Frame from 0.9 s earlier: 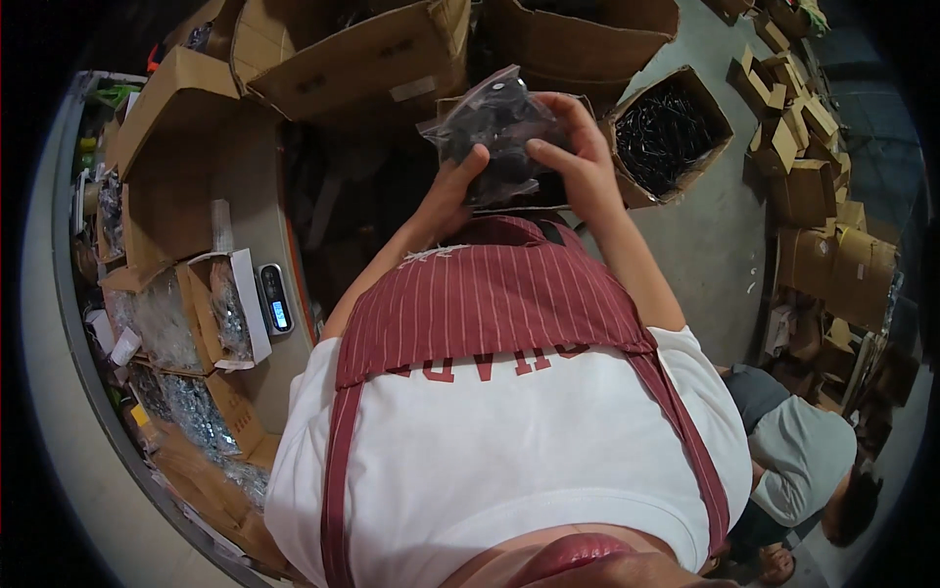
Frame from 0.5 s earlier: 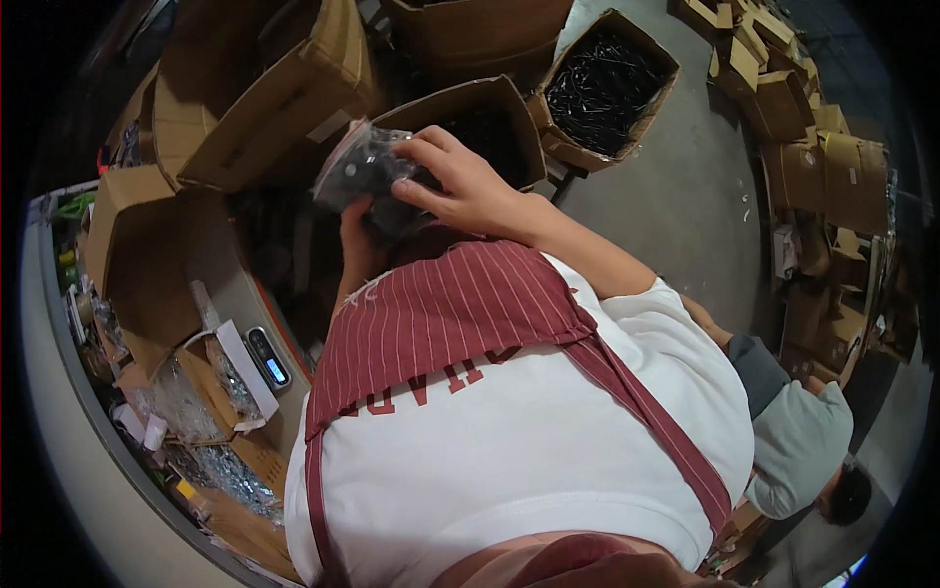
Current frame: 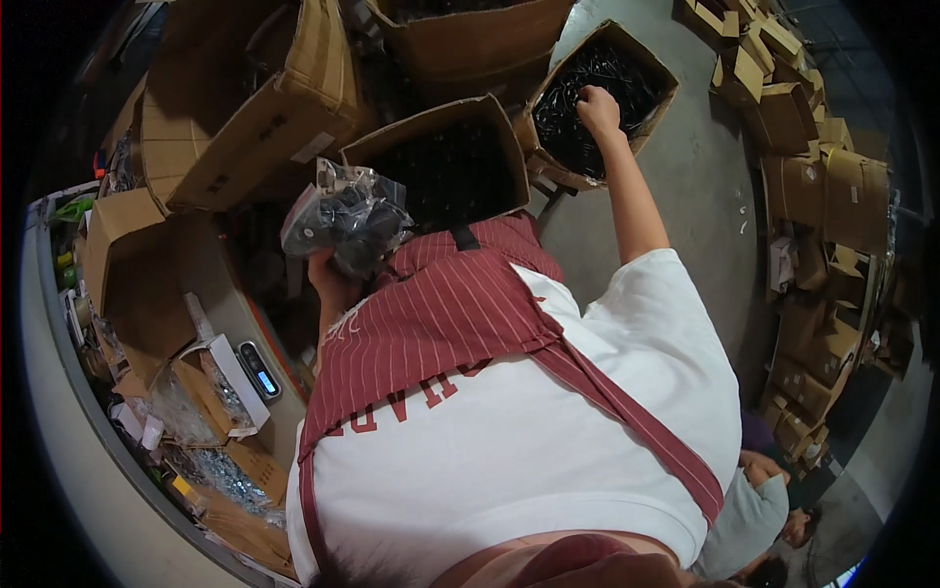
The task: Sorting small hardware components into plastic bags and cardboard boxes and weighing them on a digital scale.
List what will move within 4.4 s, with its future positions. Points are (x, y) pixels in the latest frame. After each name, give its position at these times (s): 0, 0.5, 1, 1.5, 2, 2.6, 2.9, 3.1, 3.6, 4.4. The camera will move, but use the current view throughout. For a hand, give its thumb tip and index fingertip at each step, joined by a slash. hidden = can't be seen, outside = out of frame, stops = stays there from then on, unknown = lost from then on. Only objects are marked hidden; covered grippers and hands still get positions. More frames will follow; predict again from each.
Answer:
clear plastic bag of black parts: (348, 220) (355, 220) (359, 219) (361, 221) (394, 201) (338, 203) (318, 211) (318, 207) (307, 209) (329, 214)
small black hex key: hidden hidden hidden hidden (574, 48) (322, 199) (301, 217) (293, 216) (279, 222) hidden
left hand: (319, 244)/(333, 217) (327, 244)/(346, 221) (330, 236)/(345, 209) (335, 236)/(351, 211) (370, 215)/(387, 199) (351, 206)/(355, 184) (334, 222)/(335, 189) (330, 219)/(340, 183) (314, 217)/(341, 194) (307, 244)/(336, 207)
right hand: (582, 101)/(581, 94) (601, 85)/(601, 80) (615, 96)/(626, 97) (601, 102)/(610, 98) (584, 84)/(582, 86) (370, 200)/(360, 195) (349, 219)/(338, 215) (345, 218)/(331, 217) (333, 238)/(316, 236) (382, 123)/(361, 120)

